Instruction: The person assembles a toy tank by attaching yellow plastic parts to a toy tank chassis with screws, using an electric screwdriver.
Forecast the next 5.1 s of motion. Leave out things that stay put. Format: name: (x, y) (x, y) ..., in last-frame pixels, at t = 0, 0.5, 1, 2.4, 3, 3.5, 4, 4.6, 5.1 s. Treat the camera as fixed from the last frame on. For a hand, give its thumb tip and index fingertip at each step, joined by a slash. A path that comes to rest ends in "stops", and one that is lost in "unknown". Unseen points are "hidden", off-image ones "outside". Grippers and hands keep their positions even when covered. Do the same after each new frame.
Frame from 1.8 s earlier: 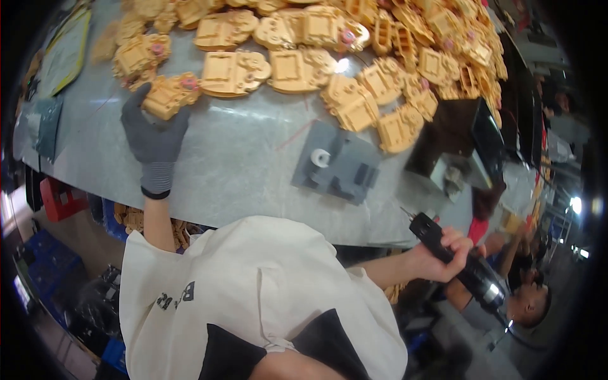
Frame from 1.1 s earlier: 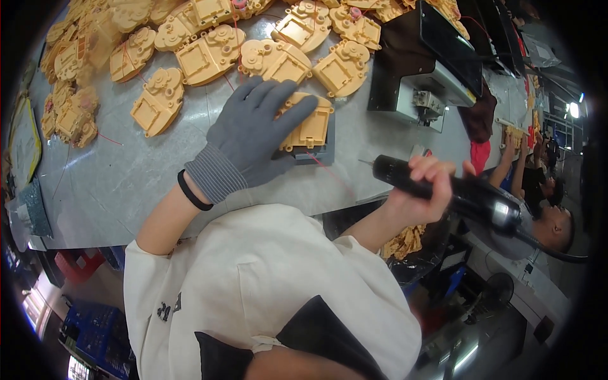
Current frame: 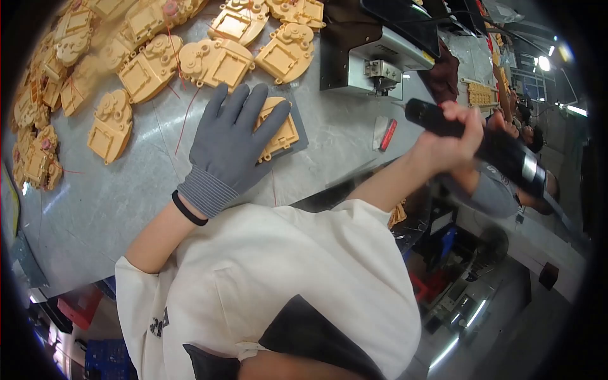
black electric screwdriver: (483, 144) (448, 134) (465, 98) (449, 144) (415, 181) (323, 193) (298, 206) (462, 82) (365, 128)
left hand: (268, 159)/(285, 108) (251, 161)/(235, 108) (252, 165)/(236, 112) (253, 164)/(242, 111) (252, 167)/(240, 111) (253, 164)/(240, 110) (251, 163)/(245, 108) (255, 165)/(235, 108) (256, 164)/(233, 106)
right hand: (470, 113)/(492, 111) (423, 101)/(453, 91) (435, 71)/(460, 67) (436, 124)/(443, 103) (388, 160)/(446, 118) (275, 186)/(324, 135) (242, 186)/(273, 153) (437, 58)/(460, 53) (294, 105)/(372, 41)

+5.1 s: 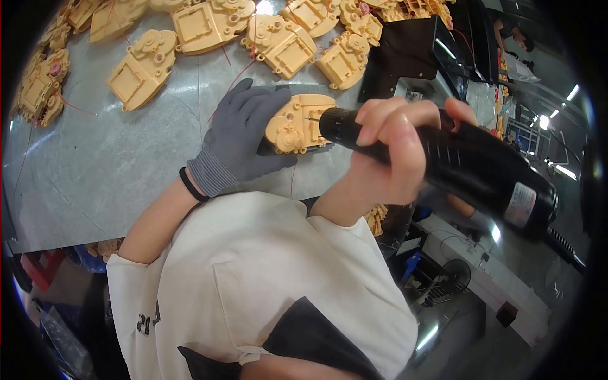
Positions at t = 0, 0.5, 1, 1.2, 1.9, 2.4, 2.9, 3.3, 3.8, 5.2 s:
black electric screwdriver: (445, 160) (420, 101) (419, 120) (410, 103) hidden hidden hidden (439, 173) (437, 172) (488, 166)
yellow plastic tank chassis: (142, 69) (142, 69) (142, 69) (142, 69) (142, 69) (157, 61) (149, 73) (236, 120) (274, 123) (292, 125)
left hand: (288, 154)/(288, 93) (287, 157)/(285, 94) (297, 159)/(287, 88) (294, 136)/(277, 82) (74, 258)/(56, 277) (178, 77)/(149, 42) (195, 95)/(144, 50) (248, 145)/(215, 67) (260, 103)/(296, 76) (275, 152)/(304, 103)
right hand: (406, 126)/(461, 98) (342, 66)/(400, 44) (365, 81)/(423, 65) (404, 92)/(429, 74) (442, 96)/(442, 88) (428, 101)/(419, 110) (426, 105)/(425, 101) (440, 161)/(454, 146) (435, 160)/(450, 142) (484, 141)/(499, 142)

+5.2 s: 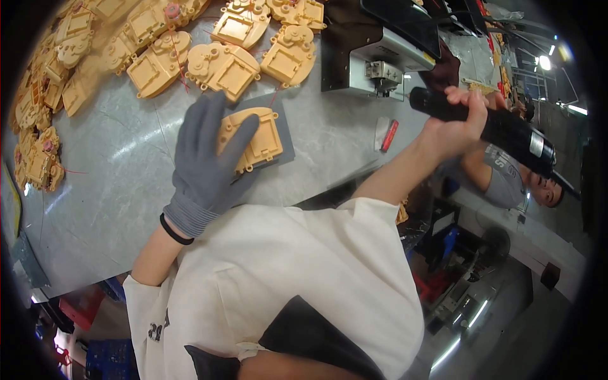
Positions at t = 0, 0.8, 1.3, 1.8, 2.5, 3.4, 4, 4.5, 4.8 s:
black electric screwdriver: (486, 123) (387, 188) (363, 179) (348, 175) (484, 127) (261, 218) (354, 180) (462, 93) (401, 192)
yellow plastic tank chassis: (249, 140) (257, 134) (261, 135) (261, 137) (256, 136) (263, 133) (255, 133) stops
left hand: (247, 169)/(250, 117) (246, 165)/(237, 119) (246, 165)/(237, 119) (246, 167)/(238, 121) (242, 170)/(232, 116) (247, 167)/(232, 116) (244, 165)/(230, 119) (245, 168)/(231, 117) (247, 166)/(225, 112)
right hand: (472, 94)/(491, 91) (337, 161)/(416, 113) (328, 162)/(402, 115) (314, 162)/(382, 121) (475, 101)/(480, 97) (237, 211)/(254, 162) (302, 182)/(356, 135) (437, 74)/(463, 67) (354, 170)/(451, 100)

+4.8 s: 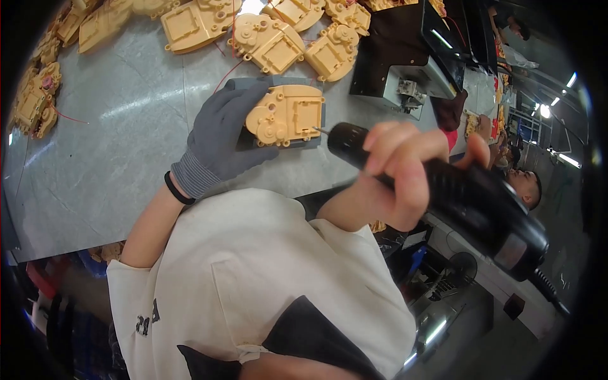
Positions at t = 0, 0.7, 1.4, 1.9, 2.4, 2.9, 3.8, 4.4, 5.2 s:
black electric screwdriver: (445, 192) (392, 86) (445, 166) (419, 132) (427, 162) (423, 152) (429, 175) (476, 128) (419, 157)
yellow plastic tank chassis: (285, 115) (284, 120) (234, 143) hidden hidden hidden hidden hidden hidden
yellow plastic tank chassis: (35, 97) (35, 97) (35, 97) (35, 97) (57, 132) (73, 152) (313, 114) (289, 117) (284, 111)
left hand: (269, 147)/(266, 87) (273, 152)/(270, 87) (206, 158)/(182, 111) (47, 235)/(33, 248) (68, 81)/(43, 63) (82, 165)/(71, 115) (294, 164)/(324, 97) (268, 146)/(285, 96) (276, 143)/(282, 92)
right hand: (419, 168)/(486, 134) (328, 55)/(385, 15) (458, 160)/(476, 135) (422, 124)/(438, 104) (428, 152)/(443, 139) (423, 141)/(437, 125) (431, 161)/(446, 147) (461, 103)/(476, 108) (381, 131)/(435, 96)

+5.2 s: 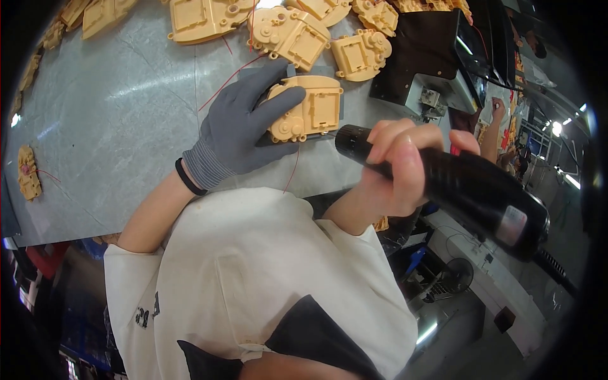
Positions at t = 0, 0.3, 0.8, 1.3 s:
black electric screwdriver: (445, 182) (437, 175) (497, 197) (449, 218)
left hand: (291, 141)/(303, 88) (292, 139)/(299, 84) (282, 141)/(294, 85) (287, 137)/(295, 76)
right hand: (410, 150)/(469, 119) (398, 147)/(454, 127) (500, 171)/(510, 164) (424, 198)/(490, 175)

